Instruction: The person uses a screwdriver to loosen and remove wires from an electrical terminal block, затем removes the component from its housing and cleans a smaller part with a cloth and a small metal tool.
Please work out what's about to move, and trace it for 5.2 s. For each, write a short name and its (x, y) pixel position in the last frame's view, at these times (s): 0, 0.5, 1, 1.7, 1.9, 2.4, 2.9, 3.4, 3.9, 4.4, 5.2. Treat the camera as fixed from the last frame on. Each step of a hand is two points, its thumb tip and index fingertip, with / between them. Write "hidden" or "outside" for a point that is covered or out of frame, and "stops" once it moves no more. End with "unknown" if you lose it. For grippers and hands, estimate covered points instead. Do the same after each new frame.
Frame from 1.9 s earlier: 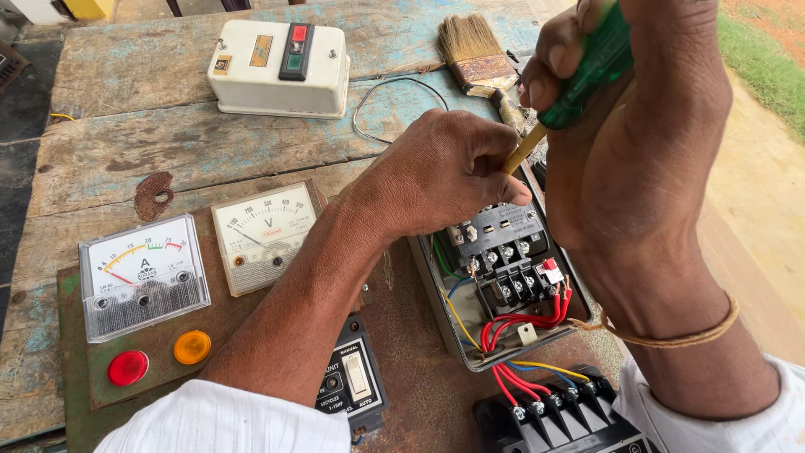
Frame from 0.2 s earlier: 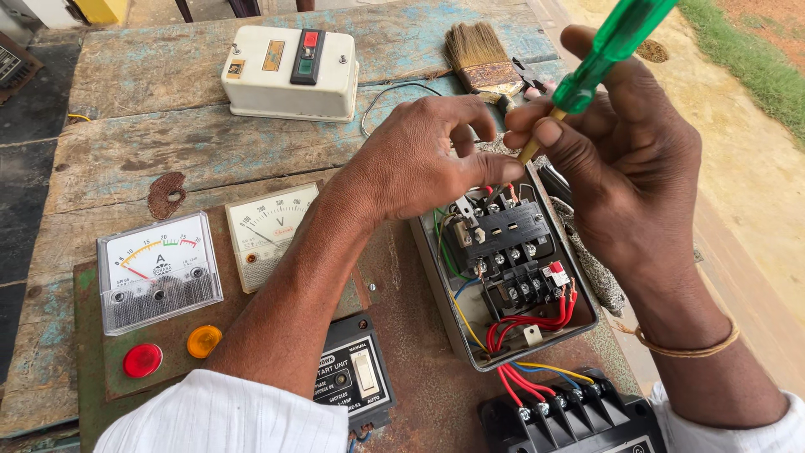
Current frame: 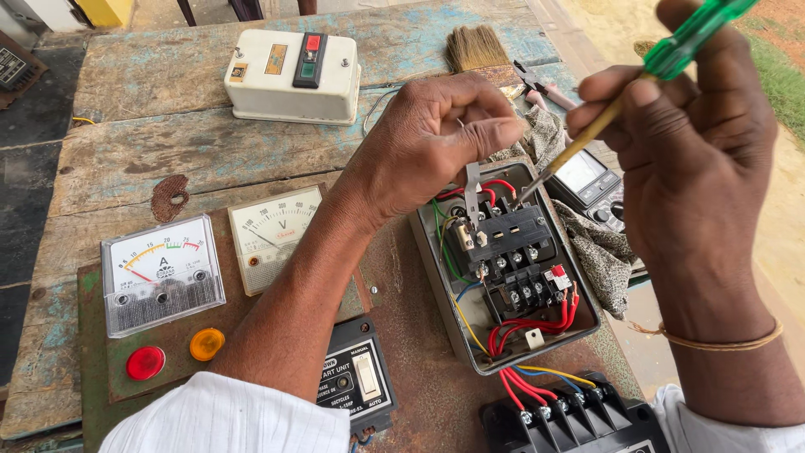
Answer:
green-handled screwdriver: (654, 69) (649, 67) (567, 80) (538, 109) (545, 111) (575, 114) (559, 124) (535, 108) stops
flat grey metal lever strip: (473, 193) (487, 223) (501, 255) stops
left hand: (513, 140)/(506, 138) (519, 177)/(513, 181) (513, 201)/(509, 188) (492, 213)/(490, 195) (493, 217)/(492, 198) (491, 228)/(489, 202) (487, 222)/(489, 204) (493, 212)/(488, 199) (491, 208)/(477, 191) (493, 198)/(487, 192) (510, 183)/(496, 186)
right hand: (633, 95)/(655, 25) (652, 93)/(651, 36) (577, 80)/(578, 45) (559, 98)/(533, 101) (583, 87)/(532, 127) (696, 76)/(575, 168) (764, 81)/(577, 162) (558, 14)/(544, 71) (547, 22)/(560, 104) outside/(560, 82) (571, 17)/(530, 75)

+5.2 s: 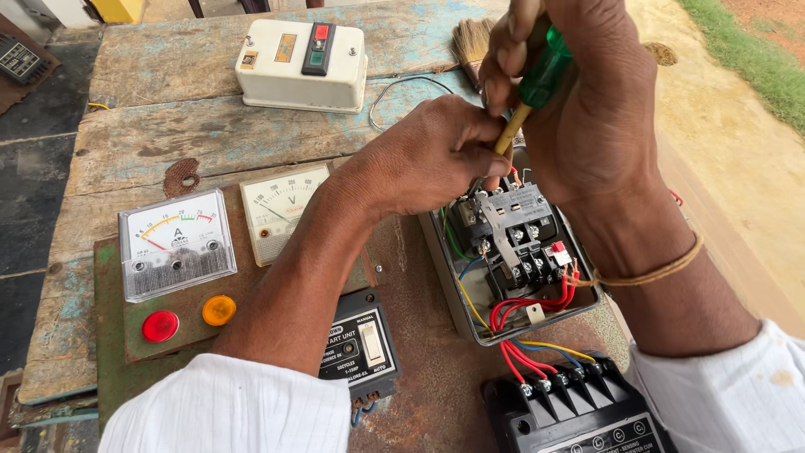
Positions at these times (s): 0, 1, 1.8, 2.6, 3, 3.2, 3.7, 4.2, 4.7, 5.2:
green-handled screwdriver: (535, 92) (536, 89) (616, 114) (675, 124) (675, 130) (654, 137) (550, 141) (549, 154) (566, 136) (557, 166)
short red wires: (513, 175) (513, 175) (513, 175) (513, 175) (513, 175) (513, 175) (498, 170) (497, 180) (508, 169) (504, 160)
left hand: (509, 169)/(496, 173) (506, 175)/(486, 163) (431, 201)/(452, 202) (439, 194)/(452, 198) (461, 185)/(479, 186) (464, 173)/(482, 170) (464, 175)/(478, 167) (484, 180)/(498, 180) (502, 167)/(507, 165) (494, 156)/(491, 152)
right hand: outside/(528, 56) (588, 15)/(541, 53) (740, 9)/(679, 115) (768, 25)/(710, 91) (760, 34)/(703, 79) (752, 17)/(693, 56) (521, 168)/(531, 164) (517, 181)/(541, 182) (531, 164)/(541, 169) (538, 190)/(534, 176)

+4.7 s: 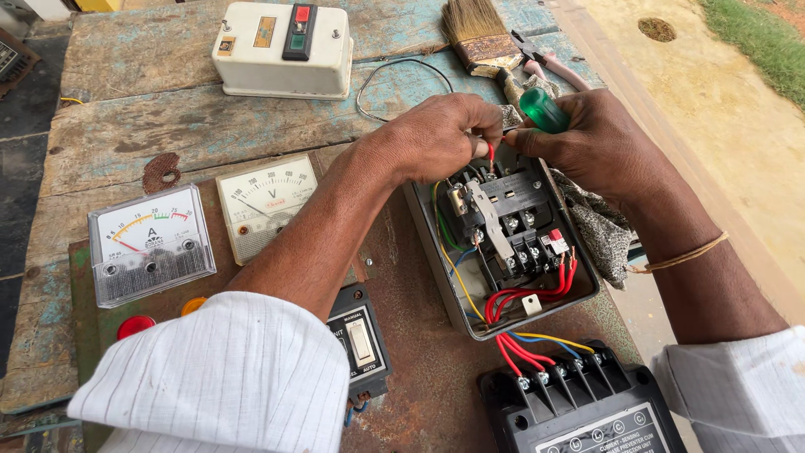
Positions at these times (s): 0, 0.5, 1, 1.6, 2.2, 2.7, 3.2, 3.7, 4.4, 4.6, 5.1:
green-handled screwdriver: (548, 116) (541, 146) (547, 143) (572, 267) (582, 261) (572, 260) (583, 263) (633, 200) (764, 127) (703, 127) (634, 74)
black relay block with screw terminals and red button: (527, 257) (527, 257) (527, 257) (498, 278) (503, 273) (504, 277) (510, 282) (545, 220) (675, 133) (630, 131) (593, 75)
short red wires: (491, 151) (486, 143) (479, 166) (468, 152) stops
left hand: (485, 151)/(491, 148) (477, 140)/(474, 136) (480, 194)/(479, 177) (453, 281)/(501, 230) (475, 290)/(475, 244) (483, 299)/(470, 250) (489, 306)/(483, 260) (537, 224)/(514, 200) (651, 128)/(630, 99) (588, 140)/(596, 95) (539, 172)/(526, 157)
right hand: (514, 145)/(526, 150) (522, 172)/(519, 158) (520, 151)/(514, 133) (525, 297)/(519, 245) (525, 289)/(517, 243) (522, 286)/(514, 245) (532, 292)/(526, 251) (574, 216)/(576, 180) (672, 150)/(693, 110) (635, 143)/(656, 110) (601, 81)/(629, 73)

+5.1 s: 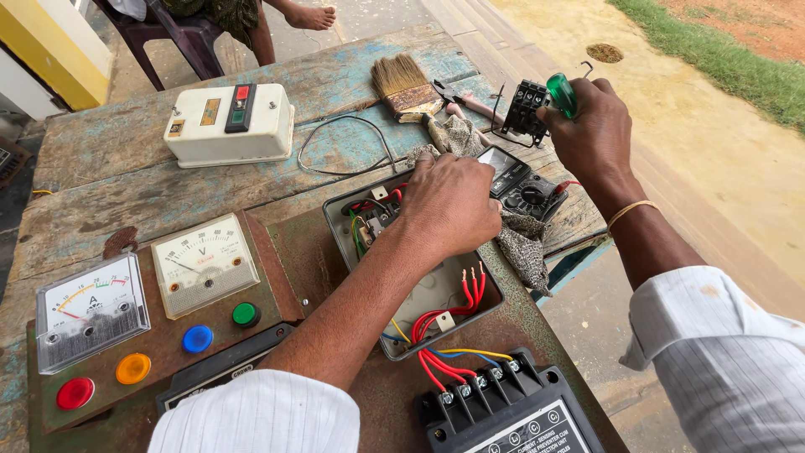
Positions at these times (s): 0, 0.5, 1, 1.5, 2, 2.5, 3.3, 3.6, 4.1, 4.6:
green-handled screwdriver: (567, 103) (554, 107) (483, 84) (448, 103) (538, 126) (500, 188) (489, 226) (493, 228) (485, 224) (473, 219)
black relay block with screw terminals and red button: (527, 111) (513, 118) (445, 99) (407, 122) (422, 136) stops
left hand: (490, 205)/(478, 192) (496, 215)/(479, 204) (484, 225)/(480, 215) (475, 167)/(475, 166) (499, 223)/(492, 196) (471, 246)/(470, 225) (470, 248)/(472, 234) (467, 249)/(468, 237) (470, 251)/(468, 230) (473, 236)/(462, 224)
right hand: (540, 113)/(564, 103) (528, 113)/(548, 117) (460, 94)/(485, 90) (418, 113)/(441, 103) (642, 23)/(545, 113) (570, 98)/(502, 196) (561, 148)/(495, 201) (544, 134)/(509, 182) (516, 119)/(498, 175) (524, 103)/(488, 173)

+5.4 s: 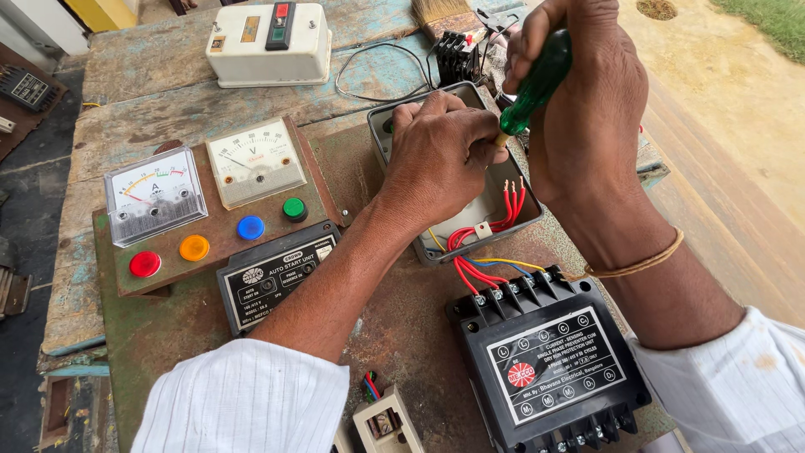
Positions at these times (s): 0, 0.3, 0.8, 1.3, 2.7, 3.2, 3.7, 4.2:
green-handled screwdriver: (516, 117) (510, 119) (510, 123) (517, 125) (517, 114) (514, 115) (505, 118) (498, 116)
left hand: (496, 151)/(502, 143) (501, 151)/(506, 140) (508, 156)/(505, 146) (517, 163)/(508, 146) (500, 161)/(503, 153) (507, 161)/(504, 143) (429, 150)/(440, 131) (432, 202)/(405, 173)
right hand: outside/(535, 64) (586, 0)/(514, 69) outside/(504, 74) outside/(520, 77) (507, 110)/(539, 28) (501, 114)/(530, 21) (491, 122)/(521, 20) (487, 113)/(524, 21)

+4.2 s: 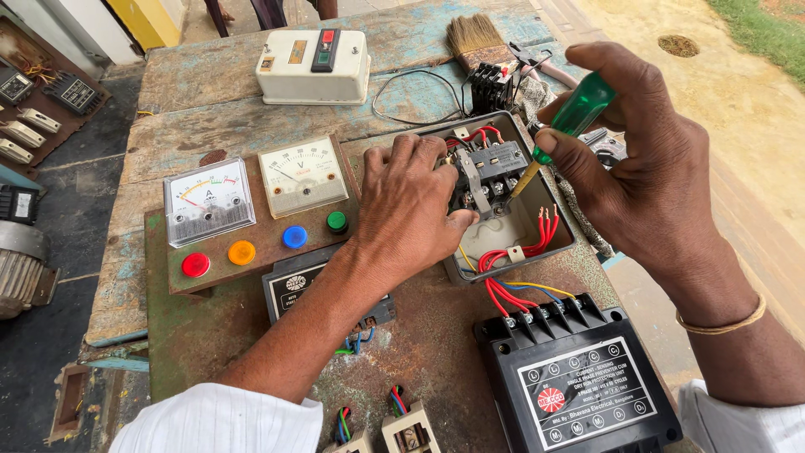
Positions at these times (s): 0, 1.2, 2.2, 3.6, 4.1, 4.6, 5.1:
green-handled screwdriver: (550, 145) (509, 190) (564, 110) (502, 101) (498, 96) (506, 84) (498, 80)
short red wires: (485, 132) (485, 132) (485, 132) (465, 136) (469, 124) (471, 124) (468, 118)
left hand: (468, 222)/(444, 192) (438, 206)/(445, 152) (440, 166)/(458, 148) (446, 127)/(454, 120) (442, 134)/(454, 129) (459, 114)/(449, 119) (451, 103)/(438, 108)
right hand: (538, 142)/(583, 59) (480, 227)/(489, 174) (533, 126)/(528, 93) (481, 127)/(519, 117) (479, 126)/(495, 104) (484, 111)/(493, 110) (466, 106)/(480, 95)

